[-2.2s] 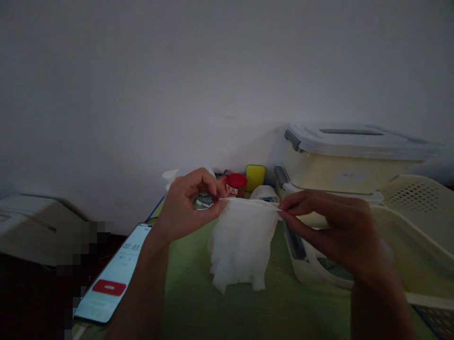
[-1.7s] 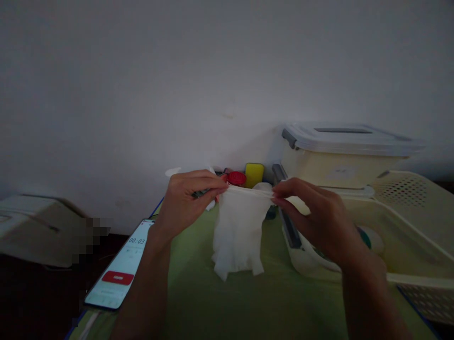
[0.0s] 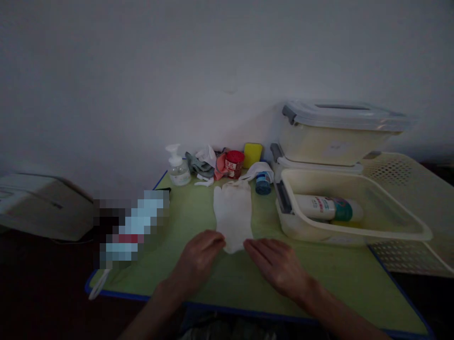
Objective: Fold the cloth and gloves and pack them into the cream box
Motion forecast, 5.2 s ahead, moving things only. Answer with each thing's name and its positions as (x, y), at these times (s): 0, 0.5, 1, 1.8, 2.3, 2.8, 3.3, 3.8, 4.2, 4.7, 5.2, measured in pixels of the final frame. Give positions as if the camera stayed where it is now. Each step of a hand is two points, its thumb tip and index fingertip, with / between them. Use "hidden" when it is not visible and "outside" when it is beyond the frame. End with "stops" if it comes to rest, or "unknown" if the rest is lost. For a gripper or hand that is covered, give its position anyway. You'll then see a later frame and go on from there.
pair of white rubber gloves: (233, 215) (234, 232) (236, 236) (235, 233) (234, 237) (234, 236) (235, 239) (235, 240) stops
left hand: (218, 242)/(228, 244) (217, 275)/(226, 282) (227, 264)/(236, 260) (251, 285)/(258, 237) (250, 280)/(242, 282) (255, 284)/(247, 284) (247, 284)/(248, 286) (231, 309)/(232, 291) (218, 295)/(222, 286) (213, 290)/(215, 289) (211, 290)/(213, 290)
right hand: (258, 249)/(244, 245) (253, 286)/(244, 283) (258, 264)/(248, 265) (260, 237)/(255, 241) (262, 246)/(254, 251) (261, 250)/(253, 255) (261, 244)/(248, 244) (258, 248)/(243, 245) (258, 245)/(243, 239) (258, 265)/(250, 257) (256, 287)/(254, 294)

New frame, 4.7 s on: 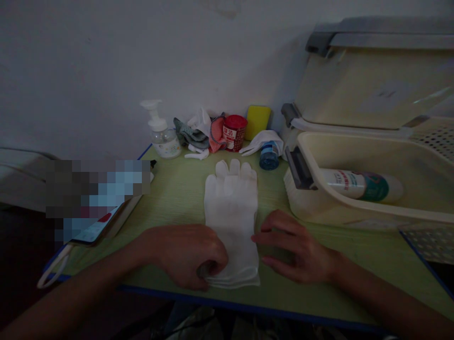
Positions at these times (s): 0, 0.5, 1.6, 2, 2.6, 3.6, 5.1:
left hand: (202, 279)/(204, 278) (200, 279)/(201, 281) (201, 275)/(201, 284) (213, 283)/(202, 283) (238, 271)/(233, 268) (244, 284)/(254, 274) (244, 283)/(257, 276)
right hand: (260, 253)/(250, 242) (258, 279)/(254, 286) (257, 287)/(258, 291) (259, 286)/(260, 292) (258, 285)/(258, 292) (259, 197)/(250, 192) (262, 171)/(251, 171)

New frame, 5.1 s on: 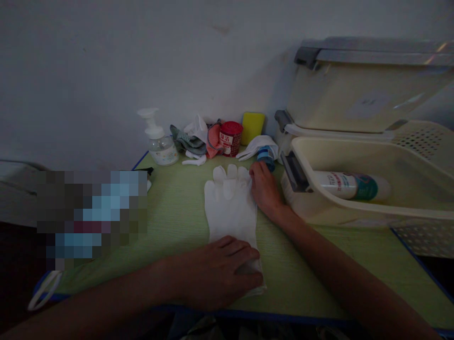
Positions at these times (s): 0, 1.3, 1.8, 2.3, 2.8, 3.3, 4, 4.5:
left hand: (247, 289)/(259, 281) (246, 304)/(269, 266) stops
right hand: (259, 175)/(248, 175) (212, 182)/(211, 178) (208, 185)/(209, 182) (213, 182)/(207, 184) (211, 182)/(207, 185) (211, 182)/(208, 186) (212, 179)/(208, 178) (213, 182)/(206, 179)

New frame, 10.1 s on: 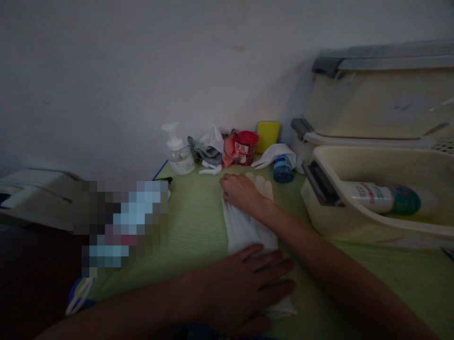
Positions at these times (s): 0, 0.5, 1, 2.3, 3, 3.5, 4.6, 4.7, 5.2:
right hand: (227, 187)/(222, 187) (227, 188)/(222, 189) (227, 190)/(221, 190) (226, 189)/(223, 191) (222, 188)/(219, 191) (224, 188)/(219, 190) (224, 186)/(220, 189) (224, 187)/(221, 190) (228, 176)/(219, 180)

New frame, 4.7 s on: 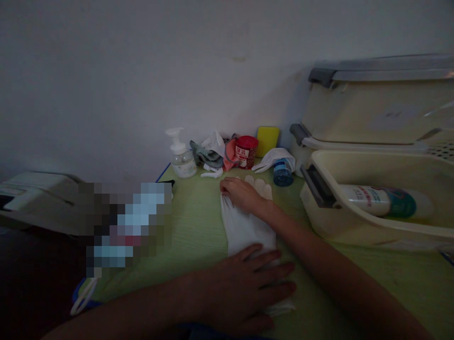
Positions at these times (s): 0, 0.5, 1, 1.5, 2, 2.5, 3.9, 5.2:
left hand: (278, 327)/(296, 288) (279, 316)/(290, 272) (245, 217)/(252, 218) (232, 185)/(232, 184) (237, 180)/(238, 179) (237, 180)/(238, 180) (244, 190)/(246, 191) (246, 177)/(250, 177)
right hand: (225, 190)/(223, 193) (230, 179)/(221, 183) (259, 271)/(262, 277) (261, 274)/(262, 280) (261, 275)/(262, 282) (248, 302)/(229, 285) (248, 310)/(225, 288) (247, 307)/(227, 288)

